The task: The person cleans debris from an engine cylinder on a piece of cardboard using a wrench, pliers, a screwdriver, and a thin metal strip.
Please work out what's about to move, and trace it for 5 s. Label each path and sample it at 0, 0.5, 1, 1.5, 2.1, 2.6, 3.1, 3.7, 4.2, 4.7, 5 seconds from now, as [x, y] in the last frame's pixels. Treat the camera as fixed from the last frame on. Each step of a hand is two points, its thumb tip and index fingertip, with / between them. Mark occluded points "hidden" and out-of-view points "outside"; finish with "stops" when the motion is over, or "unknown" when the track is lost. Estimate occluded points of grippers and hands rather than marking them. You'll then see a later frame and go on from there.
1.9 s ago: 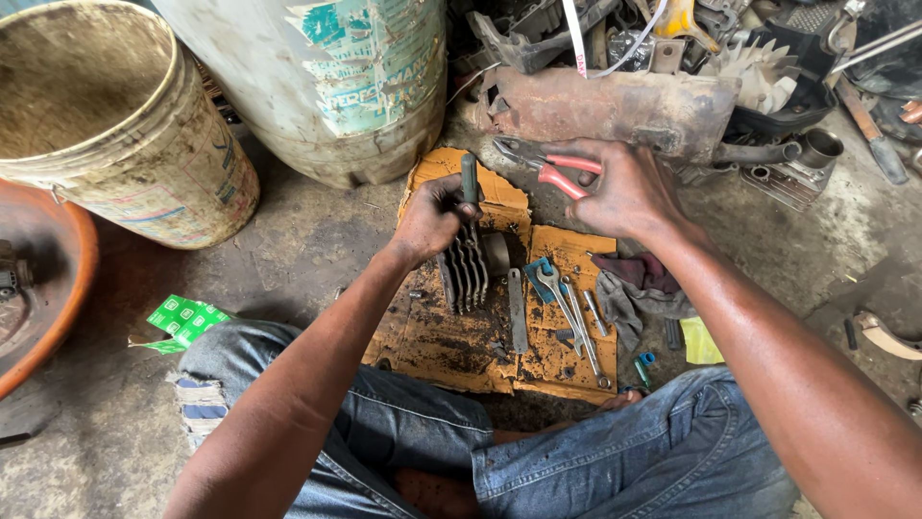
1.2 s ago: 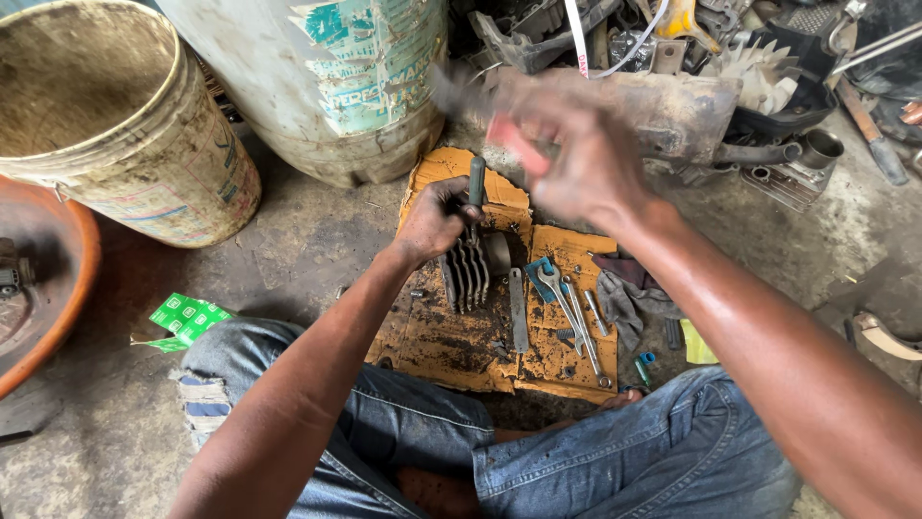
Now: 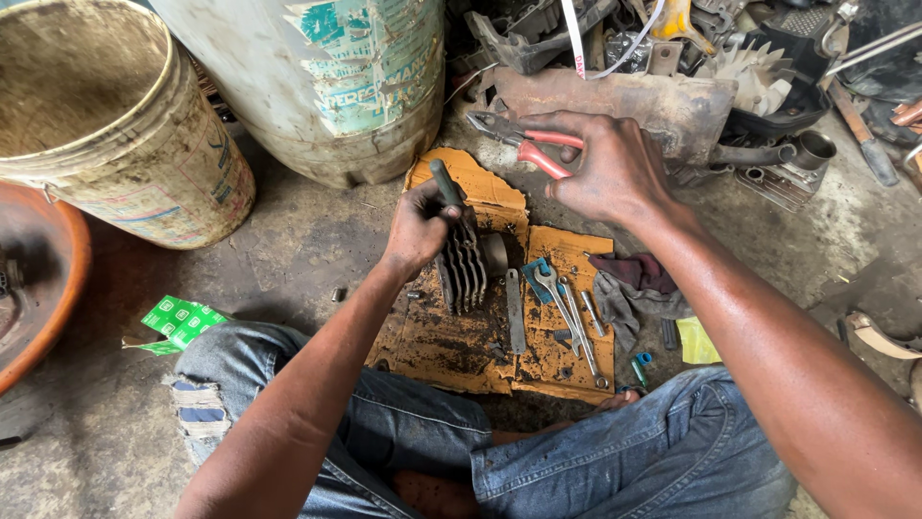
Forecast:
red-handled pliers: [524, 141] [510, 150] [429, 121] [446, 128] [487, 151] [576, 179] [570, 214] [477, 148] [482, 152] [538, 168] [517, 141]
green-handled screwdriver: [454, 200] [441, 206] [444, 209] [459, 204] [464, 190] [470, 178] [463, 215] [466, 227] [463, 229] [455, 220] [461, 222]
left hand: [455, 210]/[463, 205] [447, 216]/[454, 203] [448, 217]/[457, 207] [455, 213]/[455, 187] [463, 204]/[461, 191] [464, 193]/[475, 177] [457, 223]/[474, 220] [449, 242]/[481, 230] [452, 237]/[476, 227] [452, 224]/[467, 217] [453, 232]/[473, 225]
right hand: [562, 189]/[536, 127] [539, 200]/[514, 139] [440, 133]/[426, 117] [448, 133]/[439, 113] [500, 166]/[482, 133] [569, 208]/[583, 169] [574, 260]/[580, 204] [518, 200]/[484, 138] [534, 214]/[490, 175] [556, 216]/[547, 153] [528, 185]/[523, 112]

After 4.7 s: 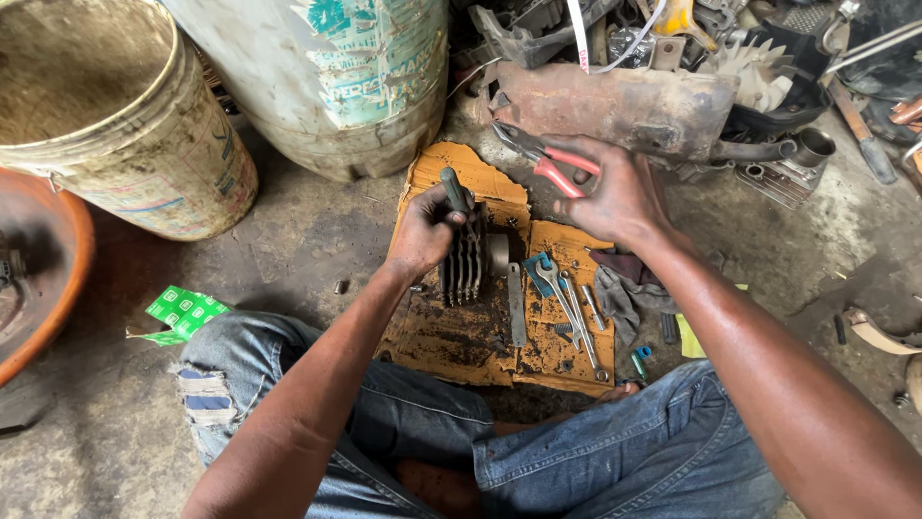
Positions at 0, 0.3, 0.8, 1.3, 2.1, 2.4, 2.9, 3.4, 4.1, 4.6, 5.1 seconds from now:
red-handled pliers: [545, 157] [526, 128] [480, 179] [540, 138] [504, 86] [502, 93] [509, 106] [505, 125] [537, 116] [574, 195] [554, 228]
green-handled screwdriver: [461, 209] [467, 212] [472, 216] [469, 201] [475, 204] [473, 202] [473, 204] [477, 205] [482, 192] [480, 176] [475, 173]
left hand: [458, 214]/[473, 206] [459, 221]/[479, 215] [448, 235]/[474, 203] [465, 207]/[482, 204] [468, 212]/[486, 208] [464, 214]/[485, 209] [466, 212]/[484, 209] [458, 218]/[487, 212] [478, 206]/[487, 194] [493, 163]/[481, 176] [488, 166]/[484, 172]
right hand: [562, 205]/[554, 142] [536, 173]/[532, 99] [511, 180]/[487, 159] [565, 187]/[547, 123] [528, 145]/[514, 62] [525, 149]/[507, 69] [531, 166]/[513, 83] [543, 178]/[510, 151] [524, 153]/[526, 137] [571, 215]/[579, 190] [552, 266]/[560, 217]

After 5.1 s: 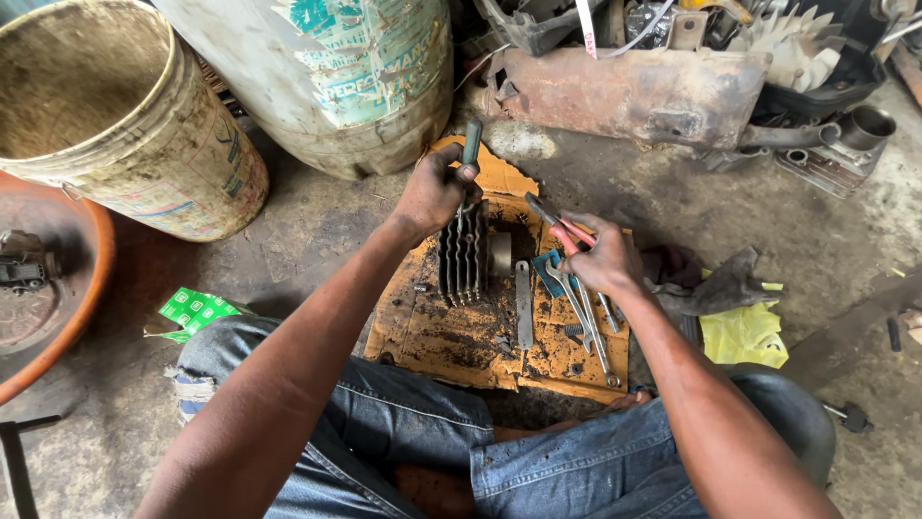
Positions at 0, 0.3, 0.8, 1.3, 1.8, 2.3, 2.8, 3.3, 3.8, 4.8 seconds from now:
red-handled pliers: [559, 226] [557, 228] [553, 231] [536, 182] [571, 188] [566, 183] [574, 126] [559, 183] [564, 162] [554, 179]
green-handled screwdriver: [467, 173] [472, 179] [480, 186] [486, 201] [472, 188] [479, 190] [463, 193] [472, 183] [471, 185] [473, 191]
left hand: [478, 165]/[477, 171] [479, 175]/[475, 172] [485, 184]/[487, 188] [487, 210]/[495, 208] [476, 185]/[479, 195] [486, 190]/[486, 198] [461, 195]/[473, 187] [474, 185]/[483, 184] [473, 185]/[484, 180] [474, 192]/[482, 195]
right hand: [557, 267]/[565, 214] [553, 270]/[563, 216] [550, 272]/[559, 221] [564, 208]/[544, 175] [557, 236]/[577, 171] [552, 232]/[572, 167] [553, 187]/[575, 109] [547, 236]/[565, 170] [549, 219]/[570, 150] [543, 233]/[561, 165]

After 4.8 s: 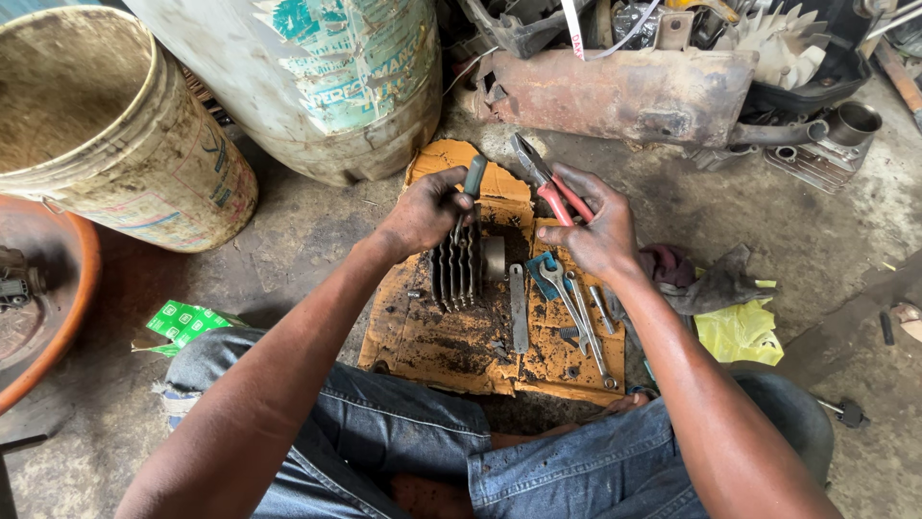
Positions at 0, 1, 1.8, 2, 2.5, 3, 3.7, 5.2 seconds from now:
red-handled pliers: [549, 183] [524, 141] [555, 190] [552, 196] [546, 203] [550, 193] [519, 139] [509, 139]
green-handled screwdriver: [468, 196] [463, 200] [468, 170] [460, 174] [479, 177] stops
left hand: [469, 198]/[477, 201] [467, 200]/[471, 210] [465, 170]/[470, 153] [468, 168]/[469, 156] [485, 172]/[488, 164] [494, 178]/[487, 168] [495, 185]/[476, 178] [497, 183]/[479, 173]
right hand: [538, 237]/[556, 169] [523, 175]/[517, 124] [548, 239]/[562, 172] [549, 247]/[559, 183] [544, 251]/[554, 190] [544, 236]/[554, 176] [545, 169]/[537, 119] [522, 162]/[518, 127]

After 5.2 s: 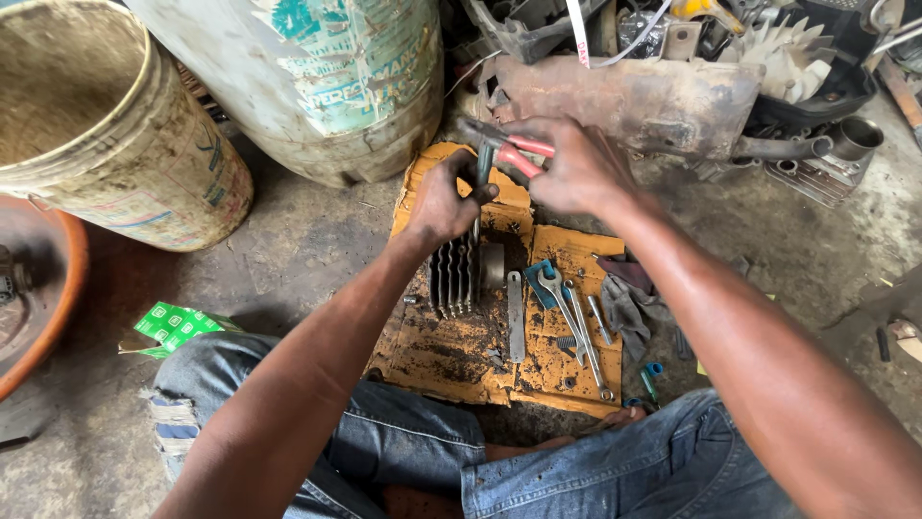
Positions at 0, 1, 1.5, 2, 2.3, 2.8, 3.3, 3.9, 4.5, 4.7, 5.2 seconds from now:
red-handled pliers: [507, 147] [554, 191] [547, 197] [617, 156] [616, 177] [597, 182] [584, 197] [565, 178] [494, 144] [487, 166] [560, 254]
green-handled screwdriver: [481, 187] [487, 205] [507, 203] [542, 213] [539, 196] [482, 190] [447, 178] [461, 192] [460, 205] [456, 207] [412, 179]
finned engine cylinder: [461, 270] [461, 270] [475, 275] [492, 271] [498, 279] [468, 282] [459, 279] stops
left hand: [493, 191]/[475, 180] [478, 213]/[505, 209] [493, 206]/[517, 199] [535, 218]/[561, 198] [540, 200]/[548, 196] [471, 207]/[482, 181] [440, 189]/[454, 158] [451, 200]/[469, 185] [435, 218]/[465, 197] [435, 217]/[468, 187] [418, 179]/[415, 154]
right hand: [520, 171]/[516, 134] [549, 245]/[568, 180] [590, 240]/[566, 179] [596, 206]/[636, 130] [601, 226]/[629, 169] [587, 230]/[611, 176] [580, 243]/[600, 187] [564, 225]/[583, 157] [527, 180]/[504, 127] [517, 200]/[502, 160] [578, 290]/[568, 237]

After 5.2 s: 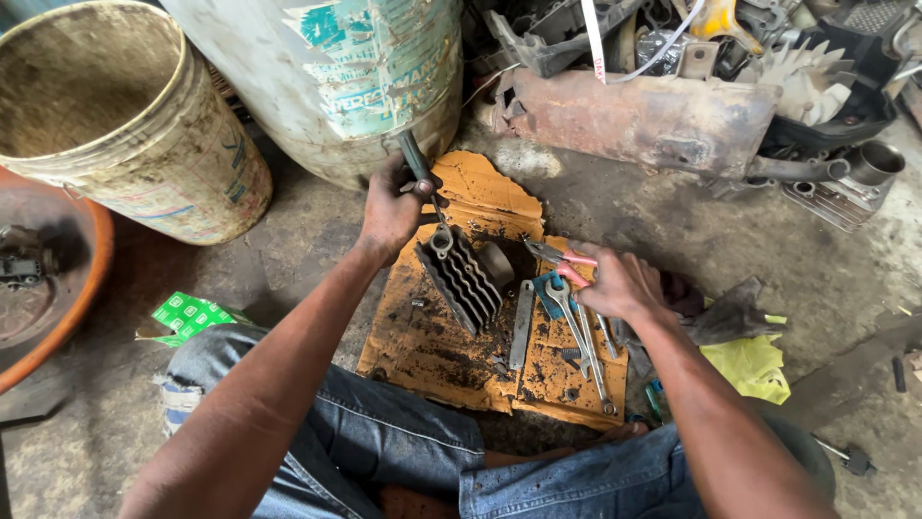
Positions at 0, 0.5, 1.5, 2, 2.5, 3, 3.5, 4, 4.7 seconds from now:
red-handled pliers: [565, 262] [555, 260] [444, 123] [448, 119] [522, 182] [569, 242] [557, 254] [558, 257] [541, 311]
green-handled screwdriver: [425, 182] [446, 188] [443, 197] [442, 198] [445, 186] [440, 199] [452, 220] [473, 282] [475, 313]
left hand: [431, 182]/[429, 158] [451, 190]/[447, 173] [450, 191]/[445, 188] [450, 201]/[442, 221] [453, 175]/[461, 194] [447, 203]/[451, 197] [456, 222]/[458, 231] [438, 292]/[494, 287] [429, 309]/[486, 291]
right hand: [581, 299]/[574, 246] [559, 302]/[567, 245] [449, 151]/[456, 108] [437, 130]/[456, 115] [522, 224]/[525, 173] [566, 281]/[586, 238] [558, 292]/[571, 244] [559, 296]/[573, 250] [550, 304]/[560, 298]

